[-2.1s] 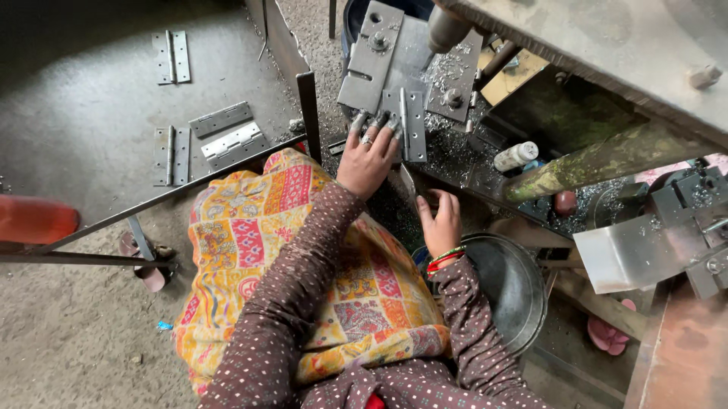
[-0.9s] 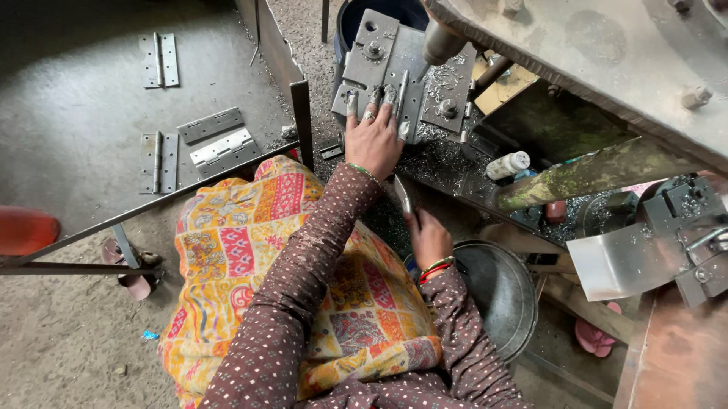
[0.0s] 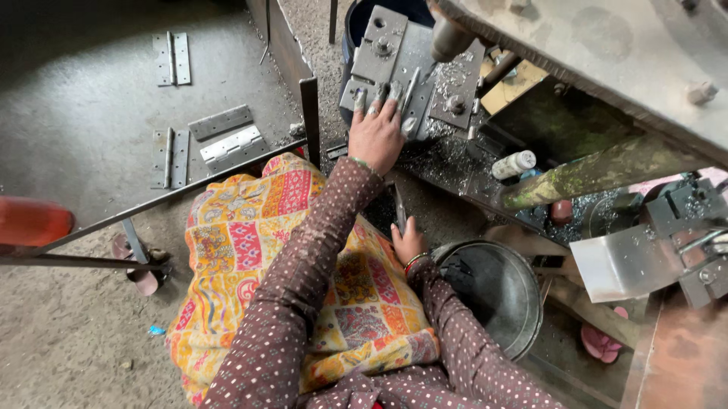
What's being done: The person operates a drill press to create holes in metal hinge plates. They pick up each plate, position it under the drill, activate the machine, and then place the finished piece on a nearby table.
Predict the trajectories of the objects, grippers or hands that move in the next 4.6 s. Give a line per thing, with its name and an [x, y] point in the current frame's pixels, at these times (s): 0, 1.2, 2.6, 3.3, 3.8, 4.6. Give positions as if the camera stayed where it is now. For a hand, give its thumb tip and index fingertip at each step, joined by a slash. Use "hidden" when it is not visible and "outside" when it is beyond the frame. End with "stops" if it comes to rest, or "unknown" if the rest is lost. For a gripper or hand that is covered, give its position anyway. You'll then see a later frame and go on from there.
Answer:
steel butt hinge: [408, 99] [418, 69] [418, 55] stops
steel butt hinge: [221, 120] [221, 120] [219, 130] [211, 112] [212, 113] [206, 106]
metal drill press lever handle: [400, 214] [401, 215] [428, 214] stops
left hand: [399, 133]/[394, 111] [401, 114]/[399, 101] [228, 141]/[222, 124] [221, 127]/[217, 111] [231, 130]/[221, 115] [218, 132]/[210, 112]
right hand: [389, 228]/[404, 226] [392, 231]/[407, 226] [417, 234]/[423, 235] stops

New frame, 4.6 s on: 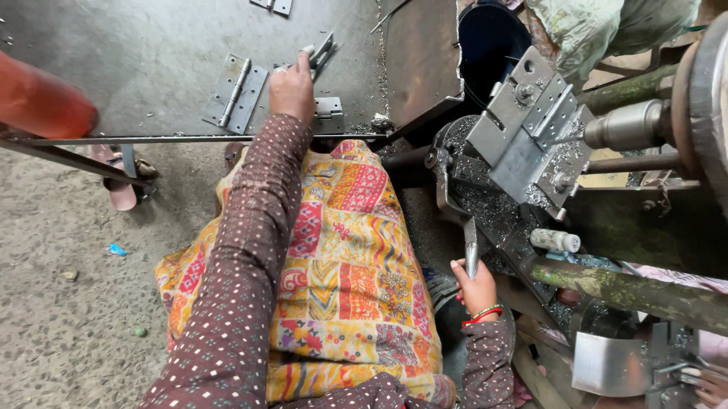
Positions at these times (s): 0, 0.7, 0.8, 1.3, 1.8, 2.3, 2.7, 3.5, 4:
steel butt hinge: [320, 55] [362, 112] [400, 87] [476, 105] [522, 165] [531, 154] [533, 156] [529, 145] [532, 145]
metal drill press lever handle: [471, 248] [468, 244] [468, 244] [464, 242] [459, 238] [456, 231] [431, 235] [453, 232] [427, 239]
left hand: [301, 78]/[304, 53] [342, 114]/[332, 90] [367, 102]/[355, 71] [446, 97]/[437, 73] [488, 184]/[492, 149] [508, 164]/[501, 147] [493, 173]/[497, 154] [489, 165]/[490, 152] [488, 165]/[490, 154]
right hand: [453, 263]/[457, 265] [450, 258]/[454, 260] [451, 258]/[455, 260] [447, 255]/[453, 258] [444, 253]/[455, 254] [444, 248]/[454, 250] [421, 246]/[432, 252] [436, 250]/[450, 253] [418, 250]/[426, 253]

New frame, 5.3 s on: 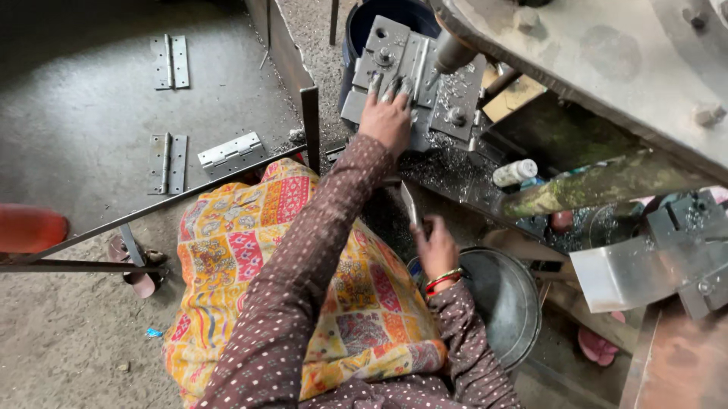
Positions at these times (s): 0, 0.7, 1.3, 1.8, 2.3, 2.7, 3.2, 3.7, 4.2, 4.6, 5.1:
steel butt hinge: [420, 73] [402, 102] [411, 108] [408, 113] [410, 107] [411, 86] [420, 75] [420, 72] [424, 66] [435, 60] [415, 62]
metal drill press lever handle: [411, 208] [412, 209] [410, 205] [406, 213] [400, 221] [400, 217] [409, 215] [411, 216] [409, 219] [414, 215] [416, 222]
left hand: [403, 119]/[404, 113] [426, 129]/[428, 114] [400, 139]/[399, 122] [396, 136]/[395, 123] [393, 142]/[393, 130] [401, 117]/[399, 103] [407, 117]/[406, 103] [403, 121]/[404, 110] [410, 107]/[408, 98] [420, 117]/[424, 111] [194, 144]/[189, 116]
right hand: [410, 227]/[426, 222] [417, 220]/[429, 211] [409, 224]/[423, 217] [396, 229]/[413, 227] [390, 232]/[403, 230] [395, 228]/[409, 228] [401, 232]/[415, 232] [401, 241]/[412, 241] [402, 235]/[415, 232] [402, 231]/[413, 230] [407, 245]/[415, 248]

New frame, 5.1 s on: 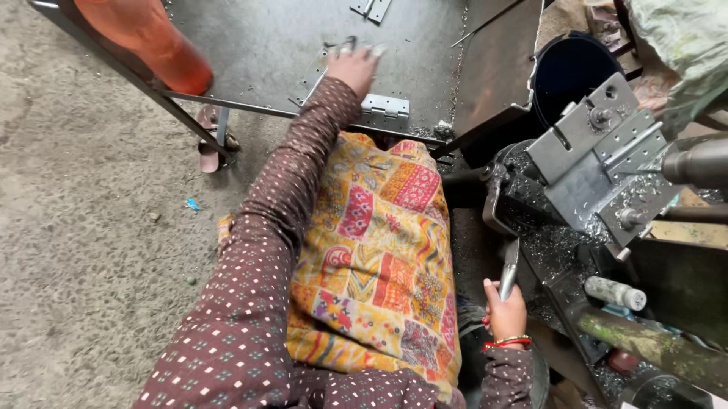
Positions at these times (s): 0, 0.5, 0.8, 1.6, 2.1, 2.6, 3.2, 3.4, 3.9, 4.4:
steel butt hinge: [315, 86] [319, 81] [323, 85] [609, 187] [608, 177] [607, 169] [610, 160] [611, 158] [631, 155] [637, 147]
metal drill press lever handle: [510, 269] [515, 275] [515, 270] [503, 249] [493, 250] [499, 248] [505, 244] [482, 247] [493, 254] [497, 251]
left hand: [369, 72]/[382, 45] [331, 60]/[324, 56] [333, 87]/[336, 71] [552, 207]/[558, 191] [558, 194]/[567, 177] [555, 190]/[565, 177] [567, 178]/[564, 167] [557, 174]/[562, 164] [576, 176]/[576, 167] [574, 166]/[578, 163]
right hand: [488, 282]/[491, 289] [491, 285]/[495, 291] [492, 279]/[498, 286] [484, 264]/[493, 271] [476, 260]/[482, 267] [477, 267]/[488, 274] [483, 260]/[495, 268] [470, 255]/[481, 261] [476, 265]/[487, 273] [477, 268]/[483, 276]

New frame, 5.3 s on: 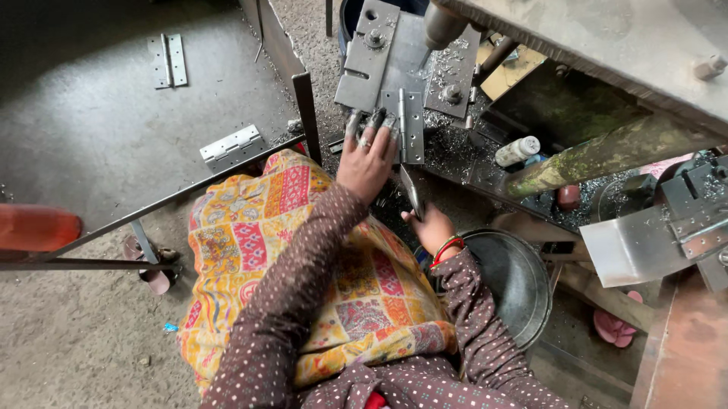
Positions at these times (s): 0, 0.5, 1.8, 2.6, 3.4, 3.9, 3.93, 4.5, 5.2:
steel butt hinge: [403, 126] [372, 94] [402, 88] [408, 77] [412, 64] [415, 52] [417, 54] [402, 46] [402, 46]
steel butt hinge: [233, 148] [233, 148] [233, 148] [233, 148] [233, 148] [233, 148] [233, 148] [228, 162] [225, 147]
metal drill press lever handle: [412, 192] [412, 197] [409, 193] [405, 210] [403, 211] [401, 214] [403, 214] [415, 206] [423, 205]
left hand: [391, 154]/[392, 136] [408, 111]/[412, 94] [392, 110]/[390, 101] [396, 110]/[397, 96] [397, 116]/[398, 104] [400, 97]/[401, 88] [401, 99]/[402, 90] [251, 162]/[244, 144] [232, 142]/[216, 126]
right hand: [401, 215]/[415, 216] [402, 217]/[414, 221] [403, 218]/[421, 211] [399, 222]/[412, 220] [394, 228]/[407, 225] [395, 227]/[408, 226] [395, 227]/[407, 225] [405, 229]/[416, 229] [413, 228]/[420, 228]

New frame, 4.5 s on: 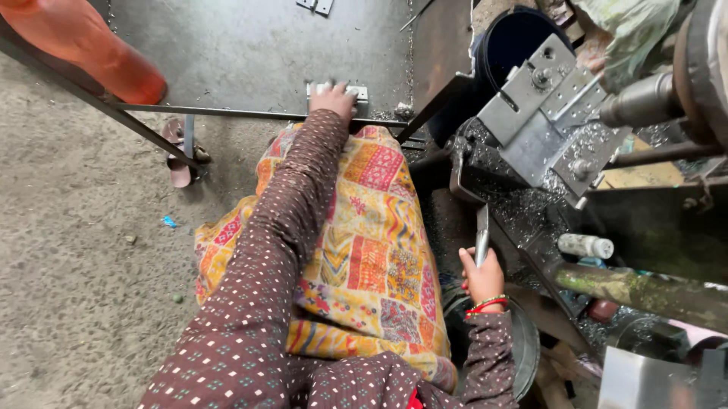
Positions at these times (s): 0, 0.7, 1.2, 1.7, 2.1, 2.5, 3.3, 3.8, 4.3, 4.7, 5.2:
steel butt hinge: [340, 95] [337, 75] [344, 50] [352, 74] [491, 102] [577, 140] [569, 138] [565, 115] [572, 118] [577, 120] [588, 107]
metal drill press lever handle: [482, 235] [488, 237] [488, 234] [488, 230] [477, 221] [472, 221] [453, 225] [450, 221] [454, 223] [462, 224] [452, 224]
left hand: [353, 106]/[358, 86] [341, 75]/[336, 51] [363, 58]/[360, 31] [349, 71]/[358, 61] [443, 115]/[460, 110] [515, 178]/[534, 149] [510, 157]/[513, 145] [509, 141]/[512, 132] [509, 143]/[513, 133] [519, 141]/[521, 132] [520, 130]/[526, 123]
right hand: [462, 250]/[469, 254] [467, 252]/[471, 255] [467, 247]/[472, 251] [467, 242]/[472, 247] [459, 235]/[464, 241] [456, 234]/[463, 240] [443, 235]/[454, 240] [439, 230]/[452, 233] [442, 231]/[450, 237] [446, 238]/[458, 243] [441, 234]/[450, 240]

